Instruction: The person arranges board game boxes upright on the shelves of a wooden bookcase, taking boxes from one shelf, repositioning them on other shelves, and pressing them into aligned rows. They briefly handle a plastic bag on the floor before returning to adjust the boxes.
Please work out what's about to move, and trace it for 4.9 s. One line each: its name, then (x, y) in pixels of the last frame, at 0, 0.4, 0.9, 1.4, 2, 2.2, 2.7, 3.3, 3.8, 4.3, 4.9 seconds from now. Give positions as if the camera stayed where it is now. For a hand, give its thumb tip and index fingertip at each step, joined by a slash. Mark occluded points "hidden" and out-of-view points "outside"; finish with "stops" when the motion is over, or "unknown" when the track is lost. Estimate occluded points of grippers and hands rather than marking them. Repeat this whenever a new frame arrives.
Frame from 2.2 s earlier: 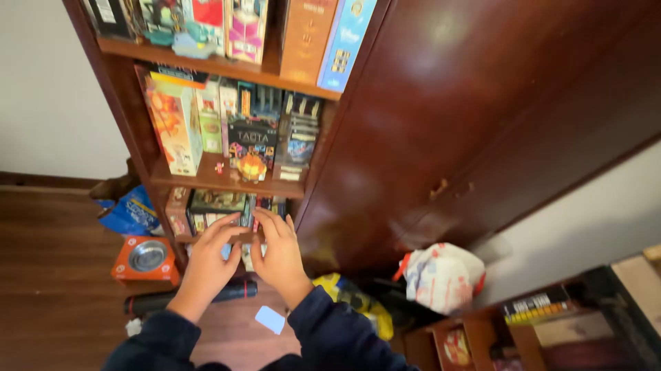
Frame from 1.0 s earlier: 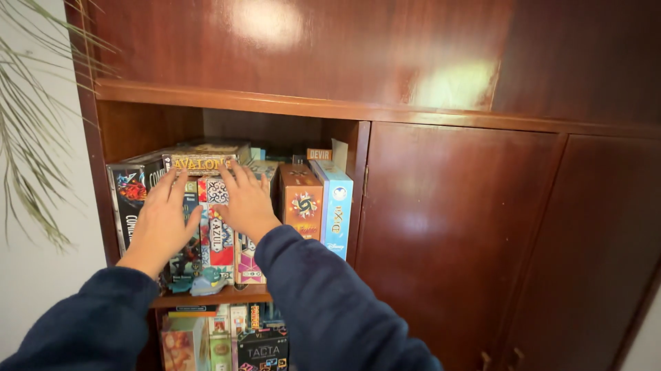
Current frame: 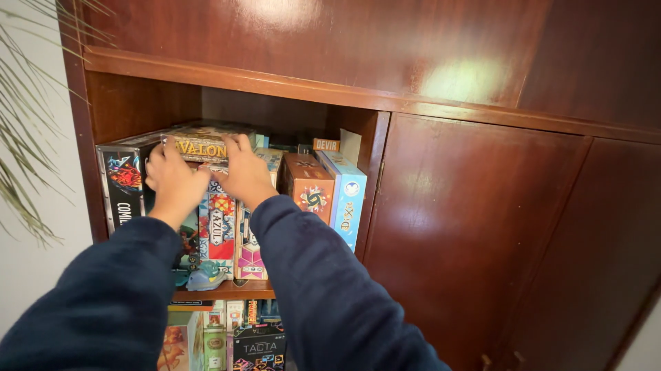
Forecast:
tan Avalon game box: (203, 146) (214, 145) (214, 148) (214, 162) (231, 234) (266, 285) outside outside outside hidden outside
left hand: (206, 170)/(170, 139) (197, 147)/(171, 134) (201, 155)/(178, 141) (183, 146)/(191, 153) (206, 228)/(218, 226) (237, 296)/(250, 278) outside outside outside unknown
right hand: (212, 175)/(223, 139) (219, 157)/(244, 137) (216, 168)/(247, 135) (247, 186)/(245, 154) (313, 270)/(293, 243) (338, 336)/(332, 311) outside outside outside unknown

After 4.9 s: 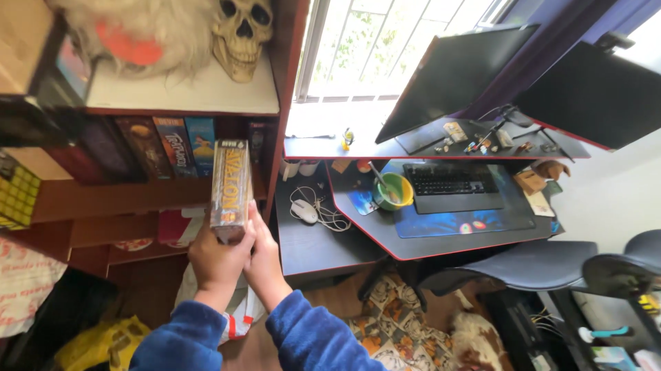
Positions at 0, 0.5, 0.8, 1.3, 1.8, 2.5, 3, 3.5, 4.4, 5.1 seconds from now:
tan Avalon game box: (231, 188) (231, 170) (229, 164) (230, 149) (230, 139) stops
left hand: (251, 224)/(220, 213) (246, 196)/(217, 177) (244, 192)/(214, 173) (223, 191)/(220, 180) (225, 187)/(226, 173) (209, 182)/(169, 169) (201, 175)/(144, 167) (219, 183)/(167, 170) (204, 237)/(197, 205) outside
right hand: (241, 232)/(252, 204) (235, 206)/(246, 182) (235, 200)/(243, 177) (232, 186)/(240, 163) (235, 168)/(239, 151) (213, 173)/(234, 137) (215, 161)/(232, 136) (220, 162)/(234, 136) (220, 231)/(223, 192) outside

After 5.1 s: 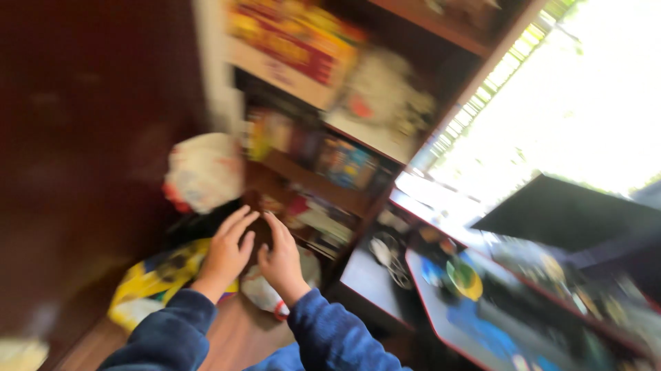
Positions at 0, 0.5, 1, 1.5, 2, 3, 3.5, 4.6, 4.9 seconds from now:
left hand: (252, 231)/(258, 212) outside outside unknown
right hand: (266, 248)/(265, 214) outside outside outside outside unknown

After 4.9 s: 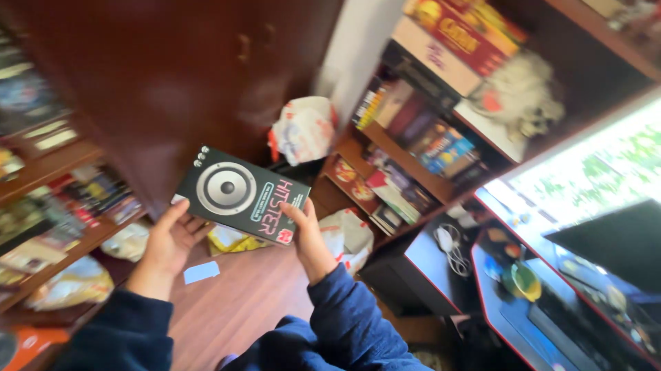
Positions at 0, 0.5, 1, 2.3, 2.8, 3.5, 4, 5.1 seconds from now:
black Hitster game box: (244, 196) (375, 209) (402, 213) (359, 153) (358, 159) (361, 150) (363, 150) (366, 144)
left hand: (185, 202)/(189, 204) (318, 194)/(326, 204) (384, 219)/(372, 210) (356, 176)/(344, 162) (357, 171)/(348, 161) (360, 159)/(349, 151) (365, 159)/(358, 145) (361, 153)/(355, 141)
right hand: (280, 201)/(288, 191) (402, 195)/(395, 183) (409, 189)/(404, 179) (364, 167)/(369, 156) (362, 168)/(367, 160) (359, 162)/(365, 154) (363, 166)/(375, 161) (365, 171)/(375, 164)

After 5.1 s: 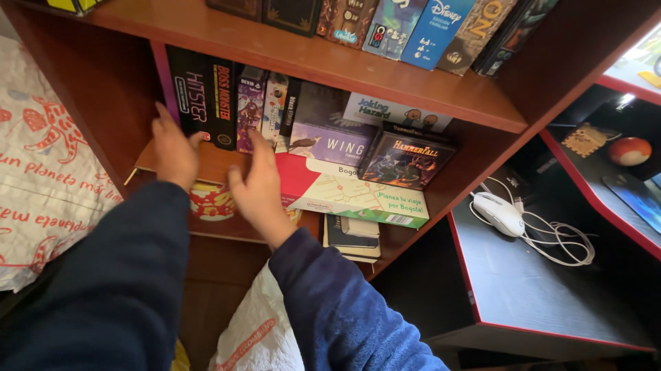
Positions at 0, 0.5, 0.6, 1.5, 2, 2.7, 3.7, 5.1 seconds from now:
left hand: (201, 132)/(158, 105) (210, 148)/(195, 112) (211, 158)/(199, 120) (168, 116)/(179, 84) unknown
right hand: (234, 168)/(249, 129) (229, 181)/(233, 138) (230, 183)/(232, 142) (196, 117)/(167, 44) unknown

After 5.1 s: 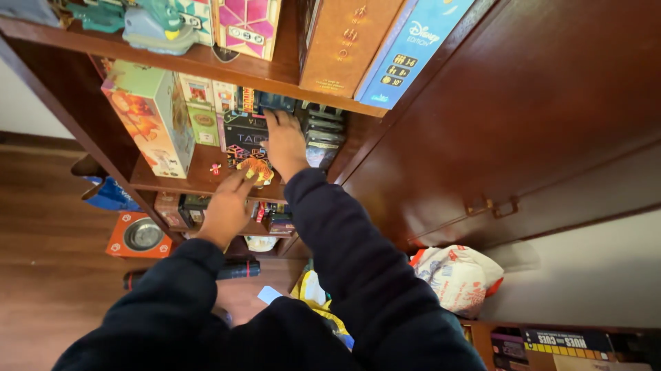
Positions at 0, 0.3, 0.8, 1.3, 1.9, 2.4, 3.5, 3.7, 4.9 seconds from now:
black Tacta game box: (248, 139) (248, 135) (243, 132) (245, 127) (256, 129) (293, 191) (306, 192) (303, 188) (295, 186)
orange and yellow figurine: (255, 170) (255, 170) (252, 167) (254, 168) (254, 172) (254, 165) (253, 153) (254, 154) (258, 154)
left hand: (252, 199)/(258, 175) (257, 203)/(266, 175) (254, 206)/(262, 178) (256, 207)/(264, 181) (258, 187)/(237, 172) (259, 172)/(241, 155) (250, 158)/(243, 145) (252, 159)/(245, 144) (249, 157)/(243, 152)
right hand: (263, 144)/(265, 110) (264, 142)/(267, 113) (258, 140)/(261, 116) (262, 133)/(266, 108) (273, 151)/(281, 125) (304, 216)/(313, 194) (312, 215)/(324, 195) (314, 214)/(323, 192) (302, 213)/(315, 191)

